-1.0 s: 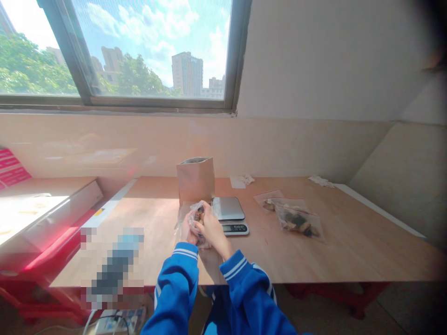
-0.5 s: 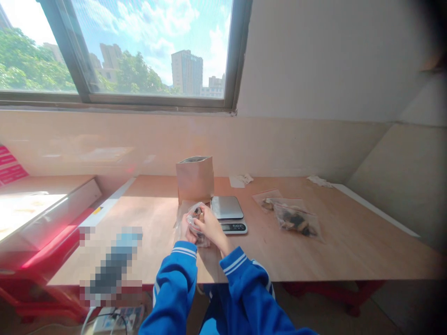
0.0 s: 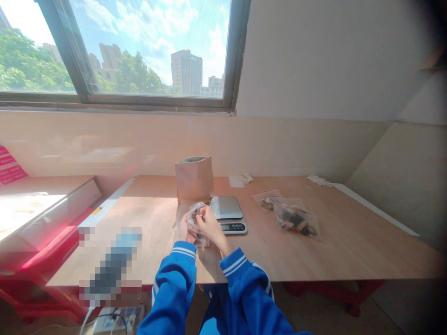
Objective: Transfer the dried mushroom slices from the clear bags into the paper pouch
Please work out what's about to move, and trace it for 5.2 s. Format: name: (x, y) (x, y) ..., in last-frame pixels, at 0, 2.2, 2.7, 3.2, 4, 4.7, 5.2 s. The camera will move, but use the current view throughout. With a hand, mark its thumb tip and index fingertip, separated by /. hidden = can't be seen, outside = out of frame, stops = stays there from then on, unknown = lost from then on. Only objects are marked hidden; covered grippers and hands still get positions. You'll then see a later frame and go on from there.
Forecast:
large dark dried mushroom slice: (197, 214) (195, 209) (198, 195) (201, 157) (191, 161) hidden hidden
right hand: (198, 216)/(198, 215) (197, 206)/(194, 207) (203, 193)/(210, 196) (205, 154)/(211, 160) (193, 161)/(192, 159) (186, 163)/(193, 160) (191, 173)/(191, 180)

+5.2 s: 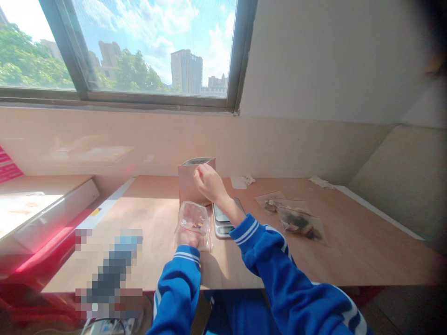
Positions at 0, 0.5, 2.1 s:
clear plastic zip bag: (193, 221) (192, 213) (195, 211)
small tan dried mushroom slice: (198, 224) hidden (213, 178)
right hand: (195, 174)/(195, 181) (196, 211)/(200, 211) (209, 182)/(210, 172)

